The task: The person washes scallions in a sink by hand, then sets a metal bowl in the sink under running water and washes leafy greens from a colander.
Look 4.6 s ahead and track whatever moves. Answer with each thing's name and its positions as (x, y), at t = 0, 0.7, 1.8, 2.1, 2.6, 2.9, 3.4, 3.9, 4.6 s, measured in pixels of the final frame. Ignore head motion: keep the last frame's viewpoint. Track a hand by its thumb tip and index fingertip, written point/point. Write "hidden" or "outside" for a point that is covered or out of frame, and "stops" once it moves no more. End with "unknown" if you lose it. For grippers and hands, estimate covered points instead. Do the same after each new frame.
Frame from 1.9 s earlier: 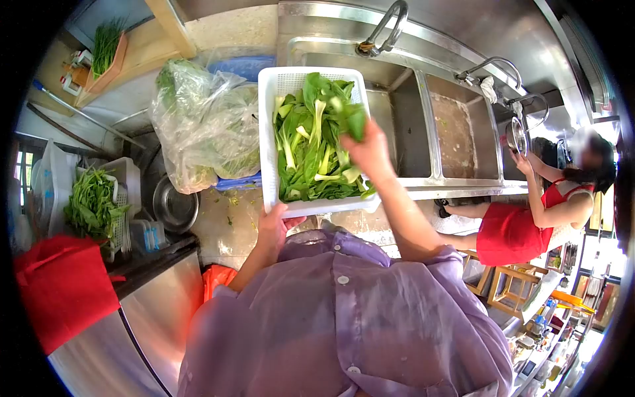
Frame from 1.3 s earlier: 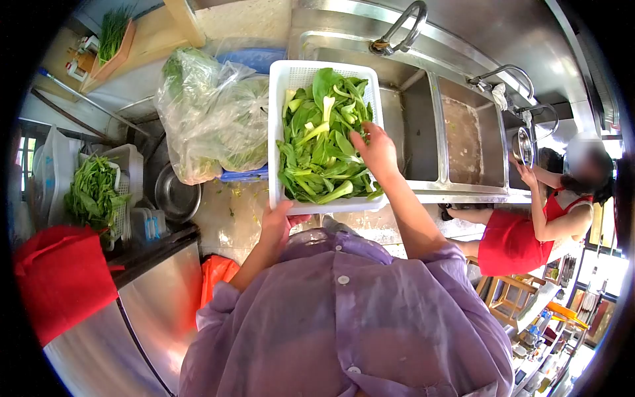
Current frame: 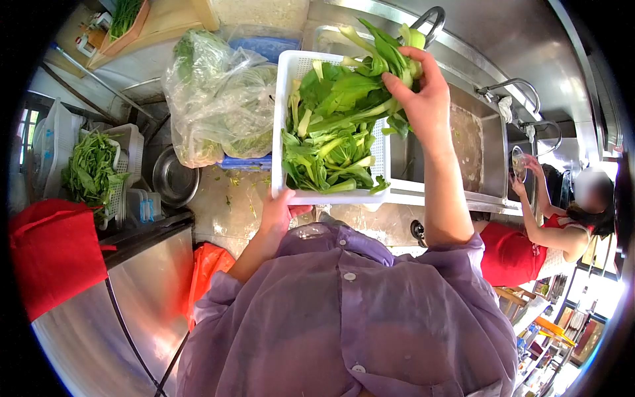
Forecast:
white plastic colander of bok choy: (332, 129) (332, 129) (296, 128) (293, 132) (294, 134) (295, 133) (296, 131) (288, 138) (302, 128)
round dark sink stopper: hidden hidden (358, 148) (344, 148) (374, 127) (427, 70) (429, 58) stops
left hand: (292, 191)/(293, 188) (293, 191)/(296, 189) (256, 202)/(261, 199) (273, 210)/(272, 203) (284, 214)/(283, 208) (287, 216)/(285, 210) (296, 211)/(294, 206) (295, 215)/(291, 209) (281, 209)/(281, 205)
right hand: (389, 77)/(402, 55) (375, 148)/(379, 139) (395, 144)/(397, 145) (344, 157)/(344, 145) (370, 141)/(372, 130) (430, 74)/(434, 76) (396, 105)/(404, 100) (325, 113)/(325, 107) (369, 126)/(363, 125)

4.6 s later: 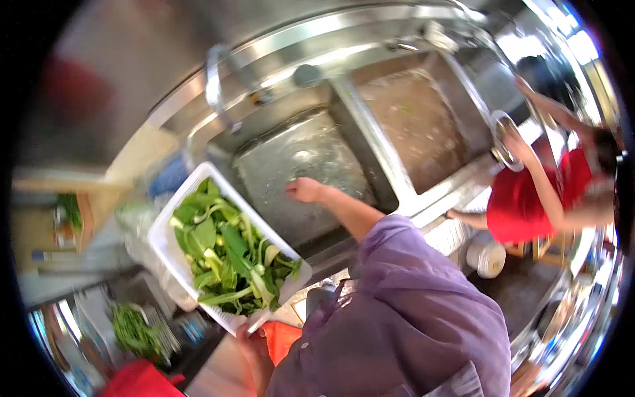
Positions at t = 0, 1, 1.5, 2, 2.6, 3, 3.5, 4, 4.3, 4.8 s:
white plastic colander of bok choy: (228, 248) (274, 263) (260, 262) (247, 261) (220, 249) (167, 279) (165, 282) (170, 286) (169, 285) (176, 286)
large steel bowl: hidden (399, 316) (401, 316) (403, 316) (440, 295) (328, 188) (291, 184) (278, 194) stops
faucet handle: (263, 97) (263, 97) (263, 97) (263, 97) (263, 97) (263, 97) (263, 97) (243, 106) (247, 109) (259, 107)
left hand: (245, 323)/(246, 318) (270, 310)/(266, 300) unknown
right hand: (293, 194)/(290, 195) (375, 324)/(373, 325) unknown

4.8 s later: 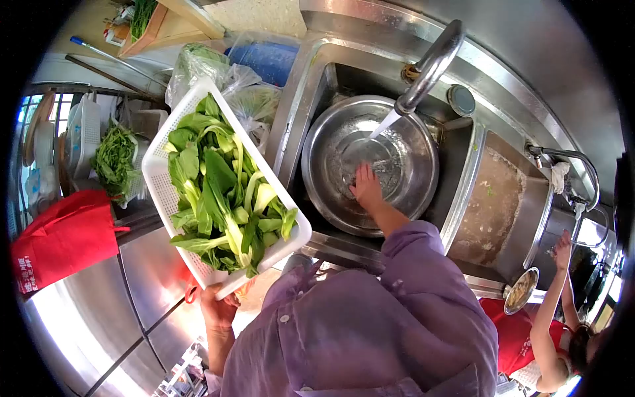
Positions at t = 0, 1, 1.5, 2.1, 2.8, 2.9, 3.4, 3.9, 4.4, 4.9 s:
white plastic colander of bok choy: (225, 187) (227, 184) (225, 183) (219, 189) (213, 192) (221, 189) (302, 177) (319, 179) (309, 184) (311, 182)
large steel bowl: (370, 165) (370, 164) (387, 179) (389, 160) (390, 177) (406, 181) (402, 166) (403, 176) stops
long bok choy leaf: hidden hidden hidden hidden hidden hidden hidden hidden (338, 200) (355, 195)
left hand: (215, 283)/(222, 289) (211, 280)/(221, 279) (213, 284)/(223, 288) (223, 285)/(232, 288) (227, 289)/(236, 287) (230, 287)/(239, 287) (274, 270)/(284, 275) (292, 257)/(292, 247) (280, 253)/(285, 247) (272, 250)/(278, 245)
right hand: (358, 183)/(367, 163) (427, 158)/(441, 151) (458, 178)/(460, 180) (436, 206)/(431, 207) (447, 212)/(445, 215) (465, 209)/(463, 211) (448, 188)/(453, 192) (379, 201)/(385, 197) (336, 217)/(337, 198) (359, 230)/(355, 201)

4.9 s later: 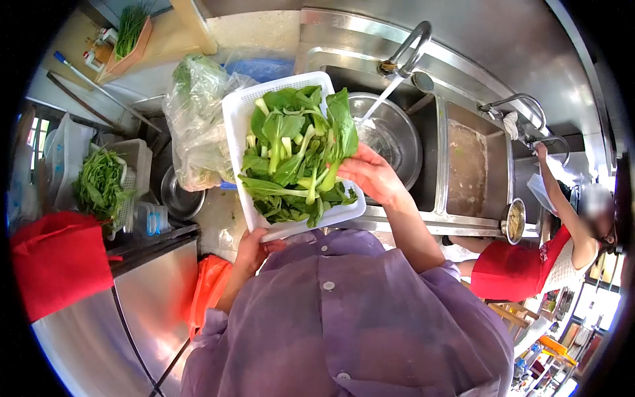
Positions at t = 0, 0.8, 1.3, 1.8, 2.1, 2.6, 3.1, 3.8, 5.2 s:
long bok choy leaf: (339, 134) (385, 121) (362, 154) (362, 154) (362, 154) hidden hidden hidden hidden
small bok choy stem: hidden hidden hidden (372, 152) (385, 140) hidden hidden hidden hidden
narrow bok choy leaf with pale stalk: hidden hidden hidden hidden hidden hidden (332, 151) (347, 138) outside
left hand: (264, 230)/(268, 226) (265, 229)/(268, 224) (263, 229)/(269, 224) (263, 230)/(266, 223) (263, 230)/(267, 224) (263, 230)/(265, 222) (264, 230)/(269, 224) (264, 230)/(268, 224) (272, 212)/(273, 212)
right hand: (350, 163)/(341, 141) (395, 124)/(388, 125) (351, 187)/(352, 185) (384, 150)/(378, 151) (397, 140)/(388, 141) (315, 161)/(326, 146) (335, 147)/(327, 124) (347, 134)/(342, 116) outside

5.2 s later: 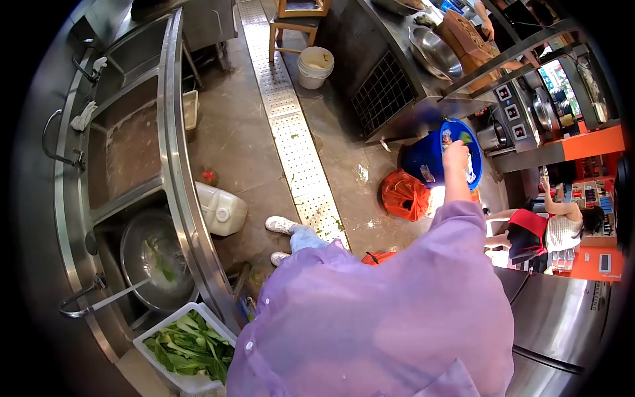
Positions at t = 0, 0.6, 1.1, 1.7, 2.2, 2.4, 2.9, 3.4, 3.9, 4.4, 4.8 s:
white plastic colander of bok choy: (189, 349) (197, 349) (199, 357) (195, 352) (194, 351) (194, 351) (195, 354) (196, 356) (195, 352) stops
slender bok choy head: hidden hidden hidden (136, 338) (126, 310) (129, 306) hidden hidden hidden hidden hidden
thin bok choy sprig: hidden hidden hidden hidden hidden hidden hidden hidden (167, 350) (167, 344) (136, 300)
broad-leaved bok choy head: hidden hidden (193, 367) (193, 367) (193, 367) (193, 367) (193, 367) (182, 363) stops
left hand: (240, 343)/(241, 340) (250, 364)/(253, 359) stops
right hand: (446, 138)/(446, 145) (185, 249)/(183, 242) (178, 346)/(173, 351) (140, 345)/(144, 346) (119, 308)/(127, 314) (120, 304)/(129, 310) (146, 339)/(141, 337) (170, 363)/(167, 360) (163, 351)/(166, 355) (162, 347)/(164, 349) (129, 281)/(129, 286)

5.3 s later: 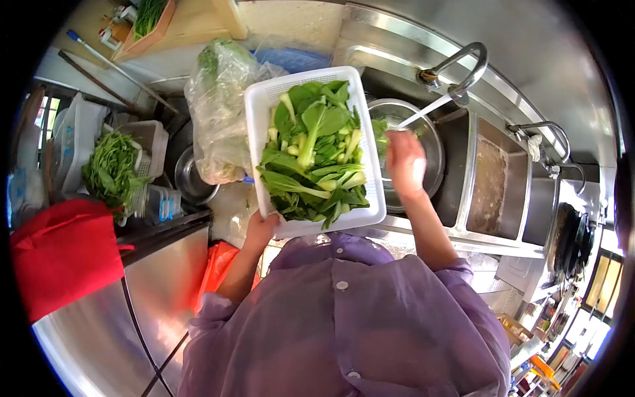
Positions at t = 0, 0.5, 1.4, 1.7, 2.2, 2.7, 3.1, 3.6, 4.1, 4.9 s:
broad-leaved bok choy head: (316, 129) (316, 129) (316, 129) (314, 122) (417, 137) (412, 176) (389, 147) hidden hidden hidden
bok choy head with thick stalk: hidden hidden hidden hidden hidden hidden (287, 163) (300, 160) (354, 127) (423, 146)
right hand: (388, 149)/(386, 140) (396, 134)/(398, 126) (364, 133)/(368, 127) (307, 150)/(328, 145) (396, 155)/(394, 145) (428, 154)/(435, 139) (417, 153)/(414, 138) (310, 164)/(317, 152) (361, 131)/(352, 122) (426, 160)/(418, 137)

